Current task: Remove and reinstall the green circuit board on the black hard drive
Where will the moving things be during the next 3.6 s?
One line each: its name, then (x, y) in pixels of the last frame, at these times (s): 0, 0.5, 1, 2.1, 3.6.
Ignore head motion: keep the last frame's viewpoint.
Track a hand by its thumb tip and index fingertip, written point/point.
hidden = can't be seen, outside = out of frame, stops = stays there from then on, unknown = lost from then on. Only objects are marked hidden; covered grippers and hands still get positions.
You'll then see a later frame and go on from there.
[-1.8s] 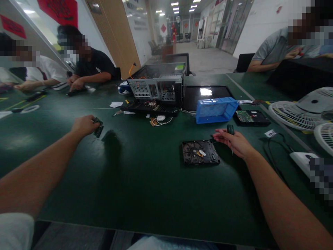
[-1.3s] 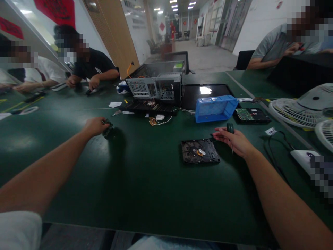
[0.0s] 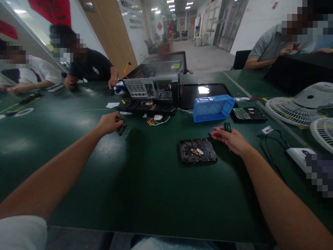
green circuit board: (122, 127) (121, 124) (127, 129) (151, 131) (121, 133)
left hand: (123, 120)/(120, 120) (123, 120)/(121, 118) (129, 123)/(127, 122) (154, 128)/(154, 126) (125, 129)/(124, 128)

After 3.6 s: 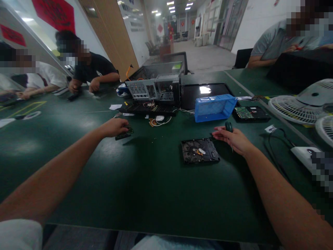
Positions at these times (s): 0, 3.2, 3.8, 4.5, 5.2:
green circuit board: (124, 134) (217, 137) (215, 146) (212, 148) (210, 145)
green-handled screwdriver: (229, 132) (226, 129) (221, 134) (223, 136) (224, 134)
black hard drive: (200, 151) (200, 151) (200, 151) (201, 147) (199, 144)
right hand: (218, 129)/(216, 128) (221, 132)/(223, 131) (217, 142)/(212, 131) (218, 142)/(214, 134) (218, 140)/(216, 132)

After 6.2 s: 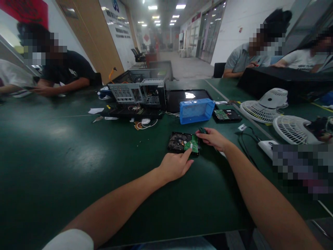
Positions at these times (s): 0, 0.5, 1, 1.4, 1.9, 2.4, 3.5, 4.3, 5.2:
left hand: (192, 161)/(192, 148) (191, 159)/(191, 147) (191, 158)/(190, 144) (191, 158)/(191, 145) (190, 158)/(190, 146) (175, 139)/(174, 137) (136, 145)/(137, 145) (135, 145)/(135, 145) (150, 141)/(150, 140)

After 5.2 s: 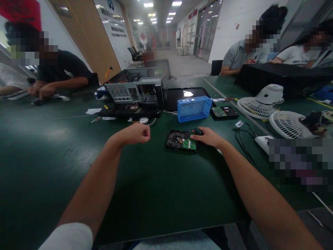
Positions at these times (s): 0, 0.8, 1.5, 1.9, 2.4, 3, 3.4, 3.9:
left hand: (148, 140)/(148, 139) (183, 142)/(183, 142) (186, 143)/(185, 143) (186, 142)/(186, 143) (184, 140)/(185, 141) (185, 141)/(183, 142) (185, 142)/(183, 143) (183, 143)/(183, 143)

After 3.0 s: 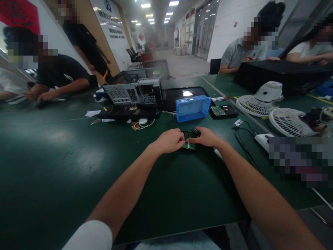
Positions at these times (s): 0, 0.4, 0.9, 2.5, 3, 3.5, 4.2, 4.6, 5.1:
green-handled screwdriver: (196, 133) (196, 132) (196, 133) (201, 127) (191, 127) (184, 127) (173, 125) stops
right hand: (188, 140)/(194, 136) (188, 140)/(195, 136) (188, 140)/(195, 136) (197, 122)/(198, 123) (194, 127)/(193, 122) (191, 127)/(189, 124) (189, 133)/(190, 128) stops

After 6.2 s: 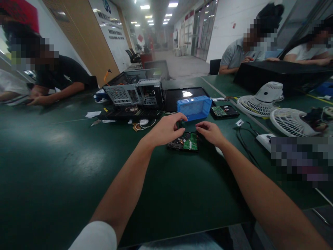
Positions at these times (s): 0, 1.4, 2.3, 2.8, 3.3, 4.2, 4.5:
left hand: (184, 129)/(189, 121) (187, 126)/(187, 120) (188, 132)/(191, 125) (189, 131)/(193, 124) (188, 131)/(193, 124) (190, 124)/(192, 118) (190, 121)/(192, 120)
right hand: (196, 128)/(196, 126) (196, 132)/(196, 130) stops

